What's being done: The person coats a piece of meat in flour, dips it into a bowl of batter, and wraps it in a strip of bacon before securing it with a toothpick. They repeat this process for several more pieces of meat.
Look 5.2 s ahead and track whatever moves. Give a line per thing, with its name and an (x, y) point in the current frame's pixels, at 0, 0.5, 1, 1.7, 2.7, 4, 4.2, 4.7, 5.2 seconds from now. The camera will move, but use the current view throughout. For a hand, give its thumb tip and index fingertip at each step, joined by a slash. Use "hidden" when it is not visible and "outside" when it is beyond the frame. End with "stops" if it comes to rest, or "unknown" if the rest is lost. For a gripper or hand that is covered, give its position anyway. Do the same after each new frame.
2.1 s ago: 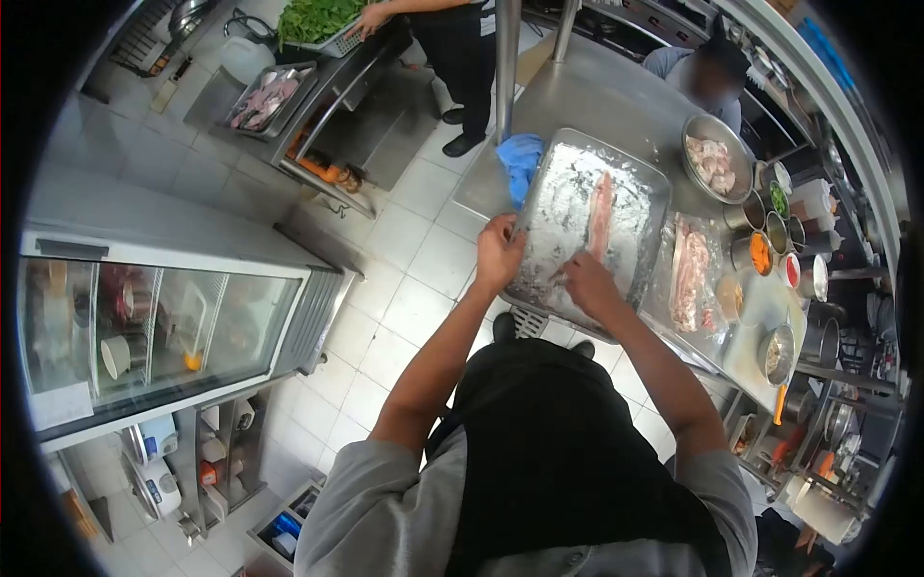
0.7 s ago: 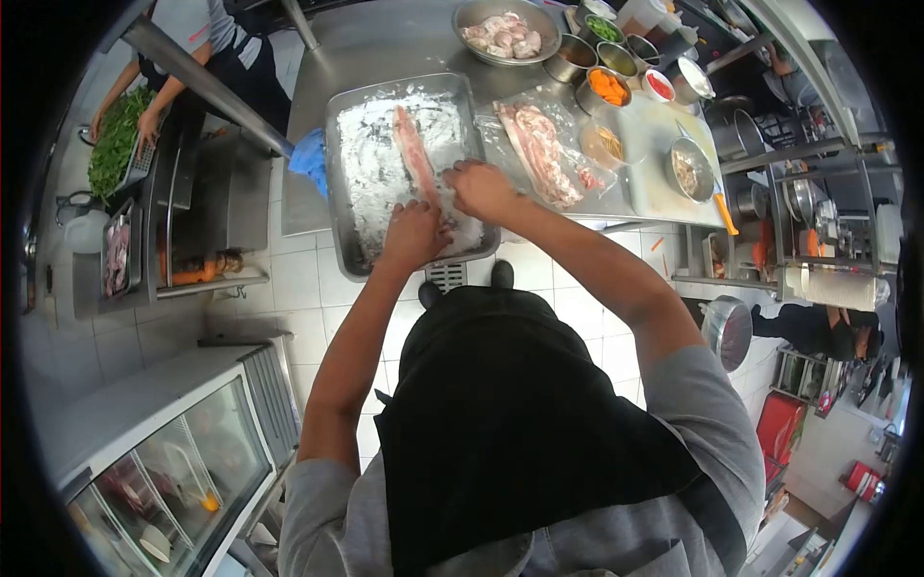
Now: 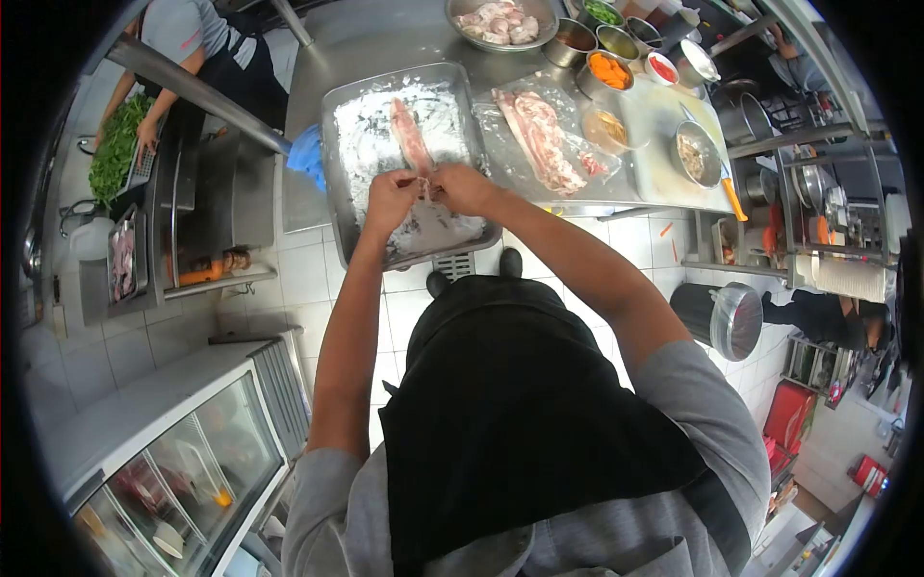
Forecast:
bacon strip for a floured meat roll: (413, 147) (412, 148) (411, 147) (411, 143) (409, 138) (408, 134) (403, 129) (403, 128) (397, 120)
left hand: (421, 184)/(418, 177) (424, 207)/(429, 189) (420, 191)/(423, 176) (422, 190)/(423, 168) (416, 169)/(415, 151) (404, 147)/(404, 125) (401, 137)/(399, 117) (400, 138)/(399, 122) (393, 125)/(393, 105)
right hand: (433, 194)/(432, 187) (437, 194)/(433, 178) (433, 187)/(426, 175) (433, 183)/(426, 169) (432, 158)/(420, 152) (426, 138)/(422, 126) (416, 135)/(407, 120) (414, 132)/(408, 114) (408, 120)/(402, 105)

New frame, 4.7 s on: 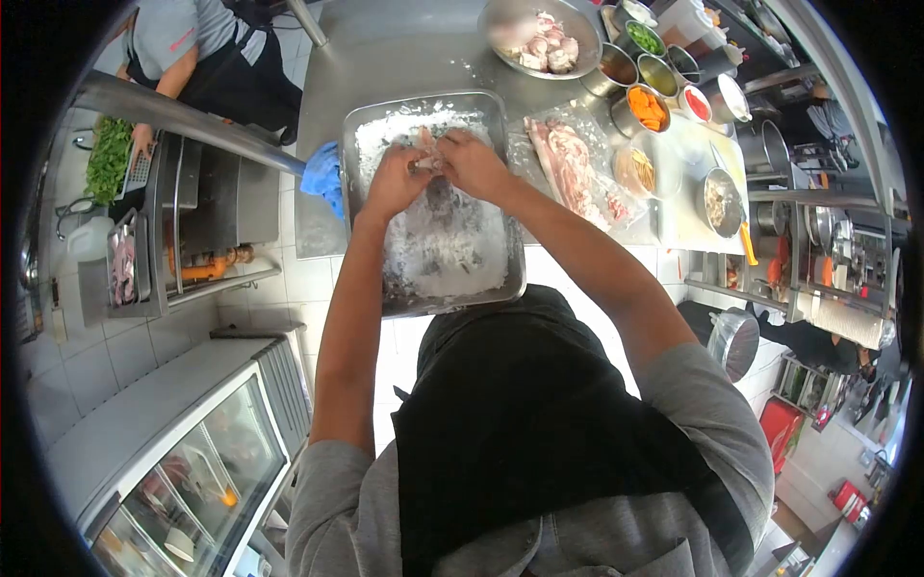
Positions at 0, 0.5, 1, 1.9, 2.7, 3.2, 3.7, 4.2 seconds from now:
bacon strip for a floured meat roll: (429, 156) (422, 145) (421, 141) (427, 218) (453, 225) (460, 225) (440, 234) (445, 231)
wooden toothpick: hidden hidden hidden hidden (669, 150) (507, 236) (465, 250) (469, 247)
left hand: (426, 170)/(426, 151) (419, 154)/(420, 132) (408, 151)/(399, 131) (418, 214)/(423, 202) (449, 232)/(453, 212) (457, 235)/(460, 208) (444, 246)/(444, 216) (450, 247)/(443, 213)
right hand: (442, 165)/(437, 145) (436, 150)/(430, 131) (432, 138)/(427, 136) (644, 156)/(645, 151) (668, 149)/(669, 144) (519, 244)/(516, 230) (477, 255)/(478, 245) (479, 254)/(484, 247)

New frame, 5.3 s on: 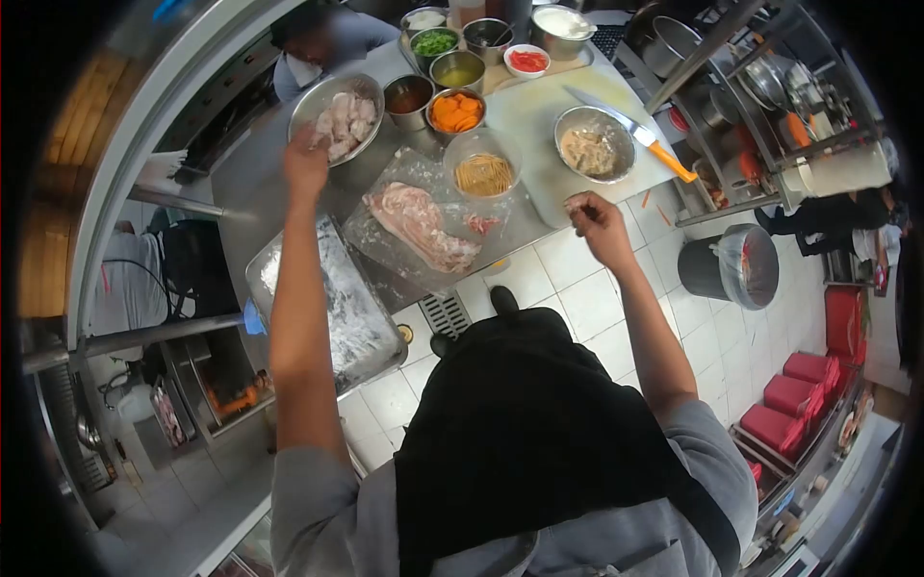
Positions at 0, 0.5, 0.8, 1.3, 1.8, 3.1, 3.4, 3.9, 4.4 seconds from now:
long raw bacon strip: hidden hidden hidden (401, 213) (412, 222) (403, 228) (392, 244) (395, 235) (409, 226)
left hand: (323, 133)/(312, 120) (394, 201)/(392, 179) (400, 183)/(400, 174) (393, 158)/(393, 152) (414, 187)/(404, 169) (385, 218)/(378, 212) (382, 246)/(375, 234) (370, 209)/(365, 198) (365, 205)/(363, 189)
right hand: (571, 211)/(567, 206) (440, 233)/(436, 220) (449, 255)/(441, 237) (436, 229)/(430, 208) (446, 235)/(445, 213) (440, 240)/(442, 224) (418, 252)/(416, 225) (433, 264)/(431, 248) (458, 242)/(465, 226)

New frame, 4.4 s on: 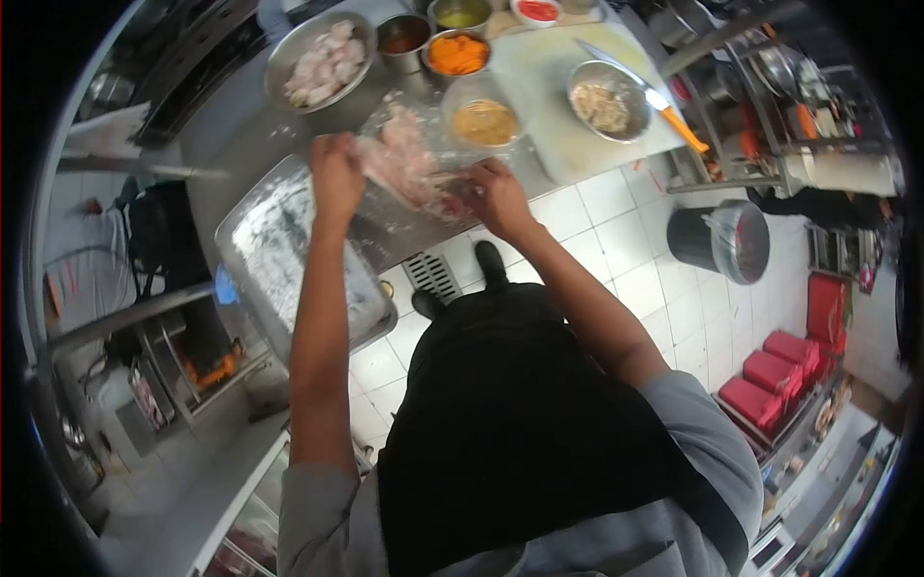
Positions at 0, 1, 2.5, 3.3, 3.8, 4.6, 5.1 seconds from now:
long raw bacon strip: (401, 176) (387, 173) (374, 168) (380, 171) (376, 166) (384, 176) (380, 173)
left hand: (351, 153)/(349, 135) (426, 209)/(423, 197) (374, 198)/(381, 190) (392, 211)/(388, 201) (404, 190)/(391, 185) (376, 175)/(376, 162) (367, 167)/(373, 159)
right hand: (457, 195)/(465, 177) (462, 181)/(465, 177) (432, 183)/(434, 173) (437, 201)/(436, 190) (433, 192)/(440, 174) (406, 147)/(394, 135) (374, 138)/(359, 126)

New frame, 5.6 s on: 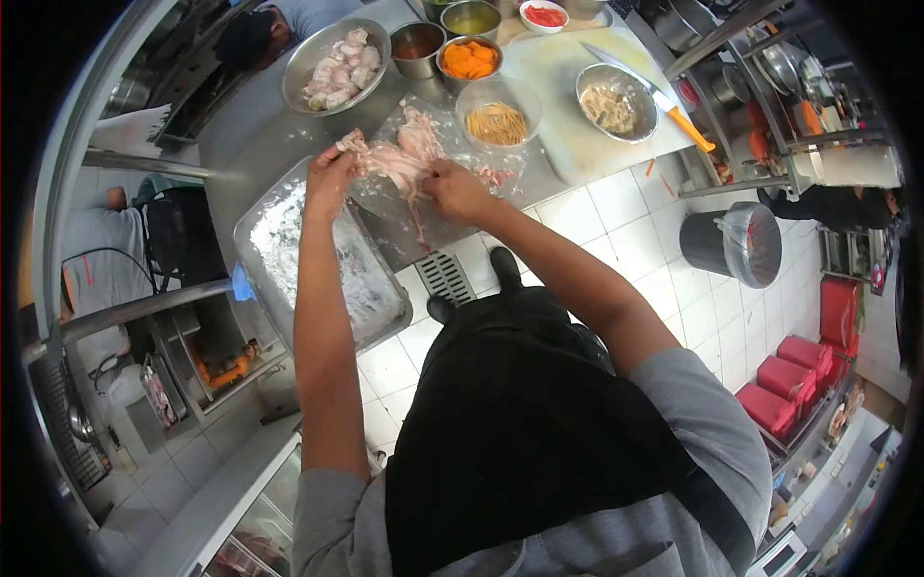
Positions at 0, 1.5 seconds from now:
long raw bacon strip: (393, 166) (221, 300)
left hand: (355, 146)/(360, 130) (218, 298)/(222, 278)
right hand: (429, 195)/(425, 185) (180, 292)/(175, 286)

